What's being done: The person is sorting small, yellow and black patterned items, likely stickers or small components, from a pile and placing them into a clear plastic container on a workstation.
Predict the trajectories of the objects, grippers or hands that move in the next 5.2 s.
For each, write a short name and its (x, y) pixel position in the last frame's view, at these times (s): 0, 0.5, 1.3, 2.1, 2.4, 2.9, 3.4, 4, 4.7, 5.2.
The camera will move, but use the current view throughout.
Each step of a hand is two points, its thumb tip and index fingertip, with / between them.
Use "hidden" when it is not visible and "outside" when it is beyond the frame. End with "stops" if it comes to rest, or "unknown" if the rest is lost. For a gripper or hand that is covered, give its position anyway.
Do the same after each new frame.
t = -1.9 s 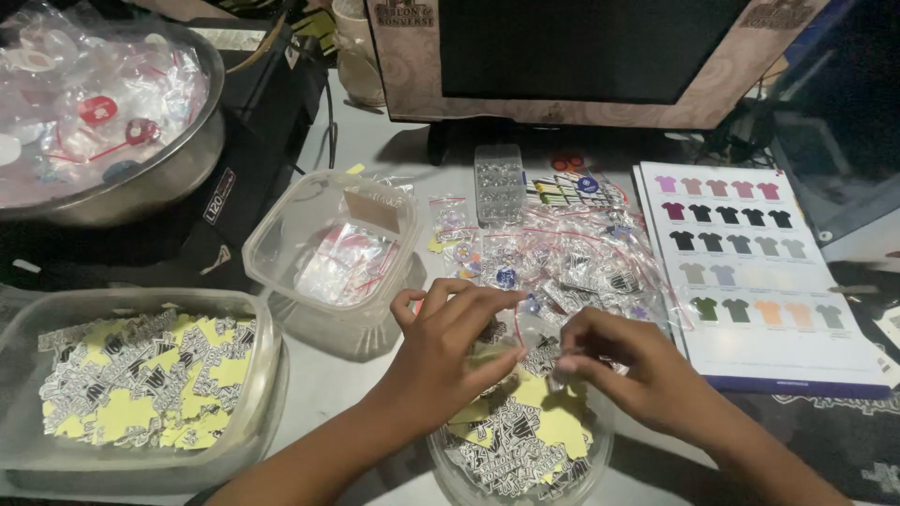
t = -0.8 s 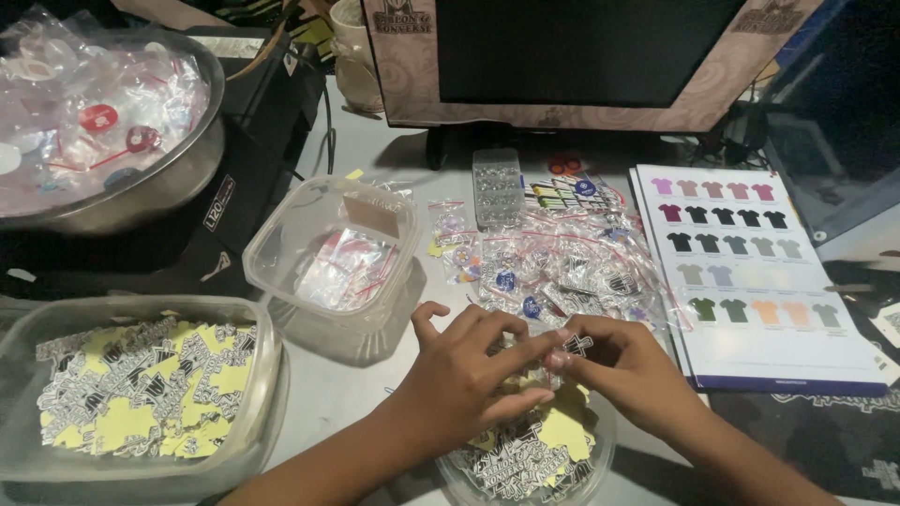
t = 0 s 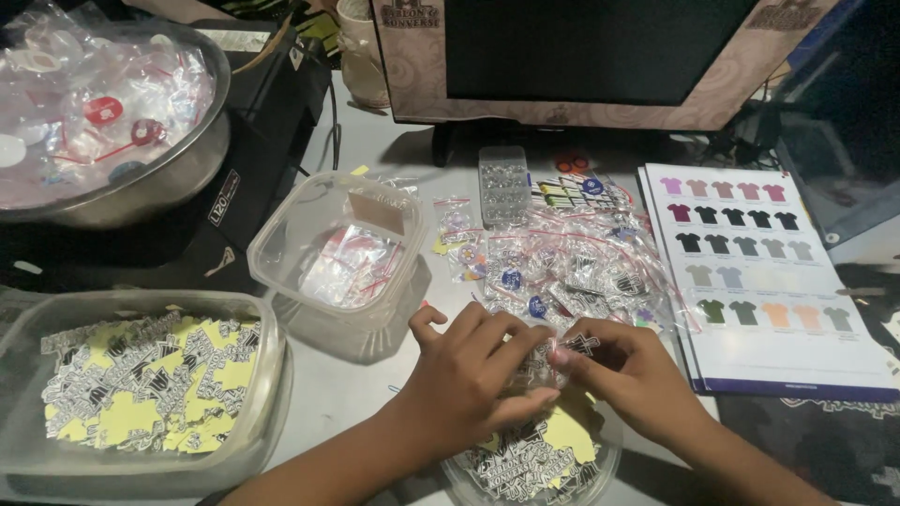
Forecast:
small clear zip bag: (539, 365) (541, 368) (538, 370) (545, 375) (542, 370) (531, 351) (535, 354) (535, 359) (527, 355) (531, 347)
black and white logo sticker: (581, 343) (583, 344) (574, 343) (573, 359) (562, 357) (543, 351) (546, 351) (545, 359) (537, 356) (538, 348)
left hand: (555, 392)/(545, 335) (549, 381)/(548, 336) (555, 386)/(550, 335) (564, 396)/(551, 338) (557, 398)/(546, 333) (523, 347)/(533, 317) (527, 351)/(541, 324) (531, 365)/(540, 327) (527, 356)/(532, 328) (523, 349)/(529, 321)
right hand: (551, 356)/(555, 367) (552, 350)/(556, 367) (554, 351)/(565, 368) (548, 374)/(551, 367) (552, 367)/(554, 366) (559, 353)/(566, 363) (555, 355)/(571, 366) (551, 364)/(564, 366) (558, 366)/(545, 347) (559, 352)/(556, 350)

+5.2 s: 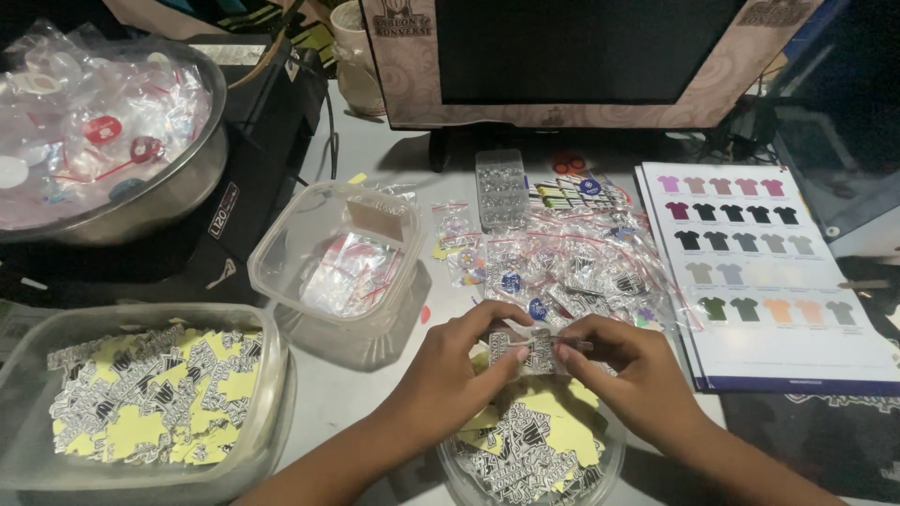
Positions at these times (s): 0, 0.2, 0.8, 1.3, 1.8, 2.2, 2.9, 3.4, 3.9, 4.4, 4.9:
small clear zip bag: (532, 350) (530, 353) (536, 352) (539, 349) (553, 339) (553, 341) (554, 330) (535, 304) (545, 308) (599, 288) (592, 305)
black and white logo sticker: (539, 350) (535, 353) (535, 352) (538, 349) (542, 341) (540, 342) (538, 332) (520, 305) (528, 306) (590, 285) (599, 307)
left hand: (524, 352)/(529, 324) (519, 350)/(525, 329) (536, 367)/(539, 332) (527, 354)/(530, 320) (523, 350)/(534, 320) (518, 346)/(528, 316) (518, 347)/(519, 318) (505, 327)/(504, 294) (511, 329)/(510, 299) (509, 331)/(516, 310) (504, 331)/(511, 305)
right hand: (560, 353)/(558, 352) (552, 361)/(552, 358) (554, 358)/(582, 367) (561, 344)/(565, 354) (564, 344)/(576, 346) (569, 352)/(562, 337) (585, 327)/(572, 316) (611, 303)/(615, 260) (591, 328)/(608, 252) (623, 269)/(608, 265) (644, 267)/(664, 230)

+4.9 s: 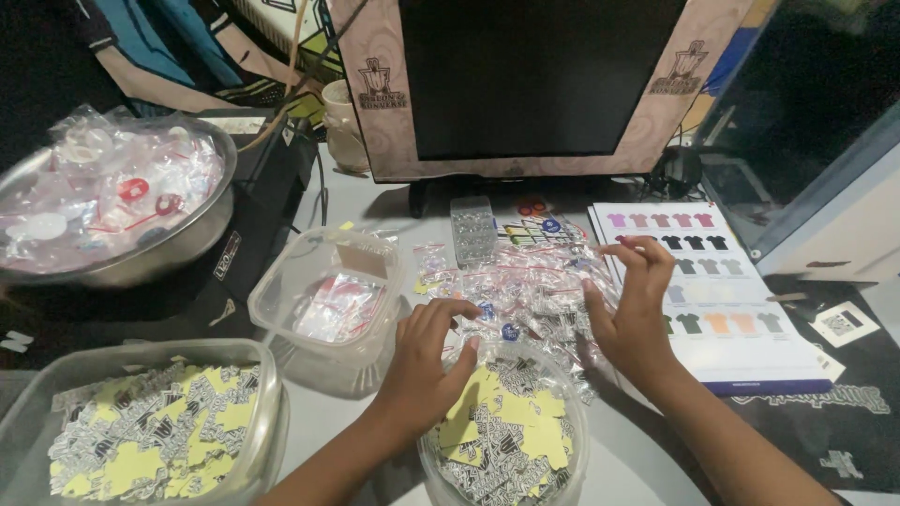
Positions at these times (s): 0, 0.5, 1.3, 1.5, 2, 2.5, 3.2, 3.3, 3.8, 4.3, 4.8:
small clear zip bag: hidden hidden hidden hidden hidden (378, 289) (486, 302) (492, 318) (498, 310) (492, 330) (492, 331)
left hand: (473, 343)/(478, 321) (467, 356)/(469, 330) (337, 283)/(347, 281) (346, 295)/(352, 290) (354, 308)/(358, 298) (374, 285)/(364, 286) (464, 293)/(458, 298) (473, 308)/(469, 313) (475, 317)/(477, 323) (490, 342)/(479, 336) (495, 344)/(485, 330)
right hand: (587, 283)/(600, 253) (585, 290)/(608, 261) (563, 300)/(574, 265) (565, 303)/(573, 265) (560, 306)/(568, 269) (556, 307)/(562, 274) (506, 317)/(510, 306) (518, 311)/(518, 316) (524, 302)/(521, 304) (497, 357)/(501, 340) (499, 334)/(504, 334)

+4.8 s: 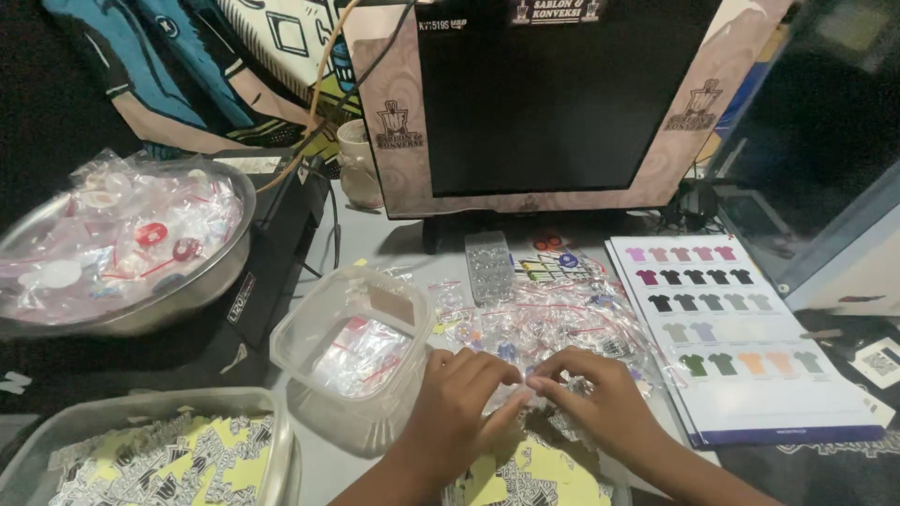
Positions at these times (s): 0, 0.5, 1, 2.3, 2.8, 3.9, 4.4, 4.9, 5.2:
small clear zip bag: (523, 382) (517, 384) (521, 378) (520, 356) (517, 369) (516, 393) (504, 383) (501, 378) (500, 376)
left hand: (529, 398)/(517, 383) (512, 386)/(504, 387) (500, 365)/(489, 320) (494, 360)/(485, 328) (527, 396)/(521, 348) (536, 408)/(526, 365) (522, 398)/(518, 359) (520, 393)/(514, 355) (518, 392)/(512, 354)
right hand: (530, 384)/(534, 384) (531, 386)/(537, 388) (545, 378)/(531, 385) (559, 362)/(548, 344) (557, 364)/(548, 348) (546, 399)/(520, 377) (538, 428)/(542, 417) (537, 455)/(535, 442) (544, 457)/(539, 444)

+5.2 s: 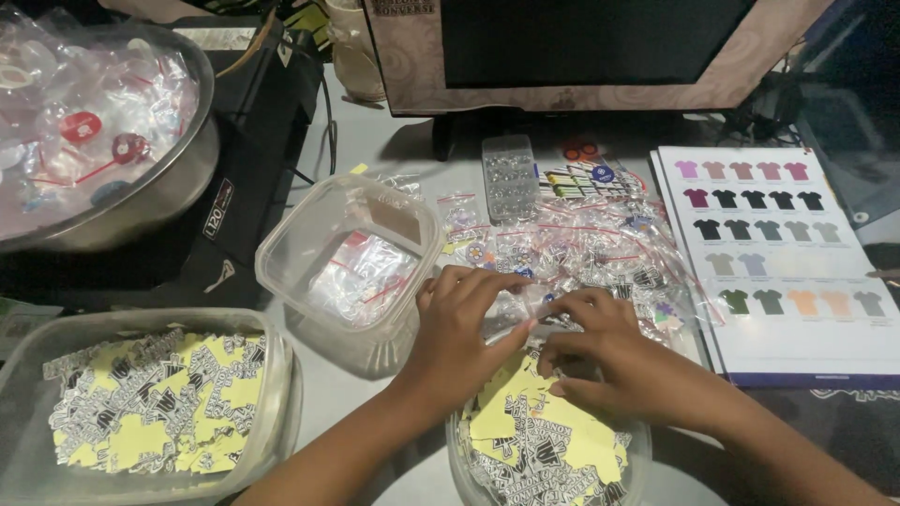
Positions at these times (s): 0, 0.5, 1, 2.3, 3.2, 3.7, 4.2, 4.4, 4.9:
small clear zip bag: (512, 309) (501, 300) (502, 295) (512, 298) (525, 305) (532, 317) (526, 311) (526, 309) (536, 311)
black and white logo sticker: hidden (528, 346) (537, 312) (541, 289) (537, 299) (540, 315) stops
left hand: (531, 327)/(528, 285) (512, 314)/(514, 270) (512, 320)/(513, 268) (520, 318)/(521, 267) (525, 324)/(536, 274) (535, 337)/(544, 288) (533, 330)/(531, 273) (535, 330)/(532, 274) (540, 336)/(542, 282)
right hand: (553, 392)/(548, 378) (541, 360)/(541, 349) (559, 309)/(566, 308) (555, 308)/(554, 267) (544, 307)/(541, 298) (538, 314)/(535, 304) (540, 300)/(528, 294) (552, 309)/(538, 296) (538, 310)/(533, 299)

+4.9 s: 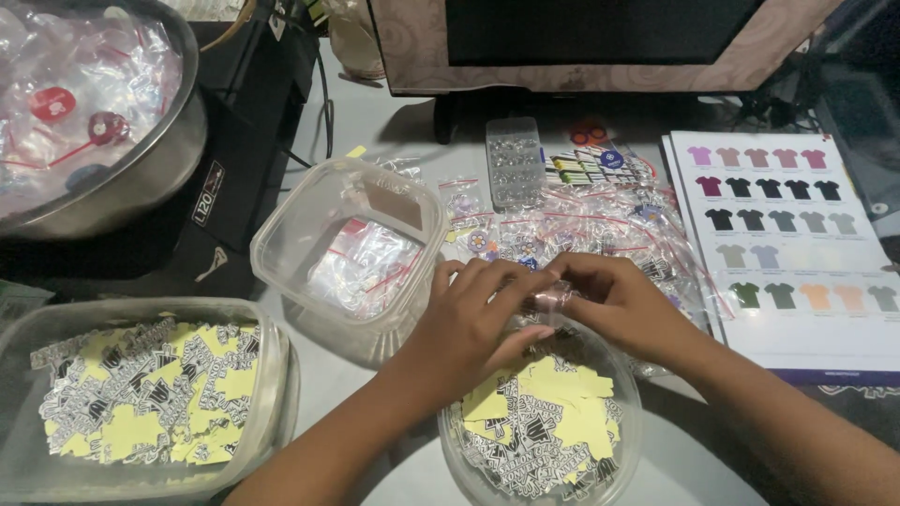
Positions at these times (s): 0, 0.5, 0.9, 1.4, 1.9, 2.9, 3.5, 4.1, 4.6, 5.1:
small clear zip bag: (541, 305) (543, 314) (532, 300) (525, 298) (523, 297) (526, 299) (521, 300) (519, 295) (523, 298) (527, 295)
black and white logo sticker: (543, 304) (539, 317) (520, 305) (512, 302) (510, 303) (508, 303) (507, 305) (492, 302) stops
black and white logo sticker: hidden hidden hidden (551, 370) (553, 319) (557, 283) (553, 283) (561, 276) (550, 284) (544, 281)
left hand: (545, 332)/(548, 276) (551, 342)/(554, 279) (541, 324)/(540, 268) (536, 325)/(528, 270) (532, 323)/(527, 263) (544, 324)/(531, 264) (541, 328)/(535, 273) (532, 305)/(522, 265) (524, 296)/(516, 292) (530, 310)/(517, 288)
right hand: (543, 304)/(538, 293) (542, 312)/(545, 305) (562, 295)/(557, 283) (554, 391)/(577, 377) (573, 321)/(565, 319) (557, 290)/(554, 256) (542, 301)/(554, 258) (541, 298)/(541, 290) (544, 316)/(537, 293) (542, 311)/(543, 301)

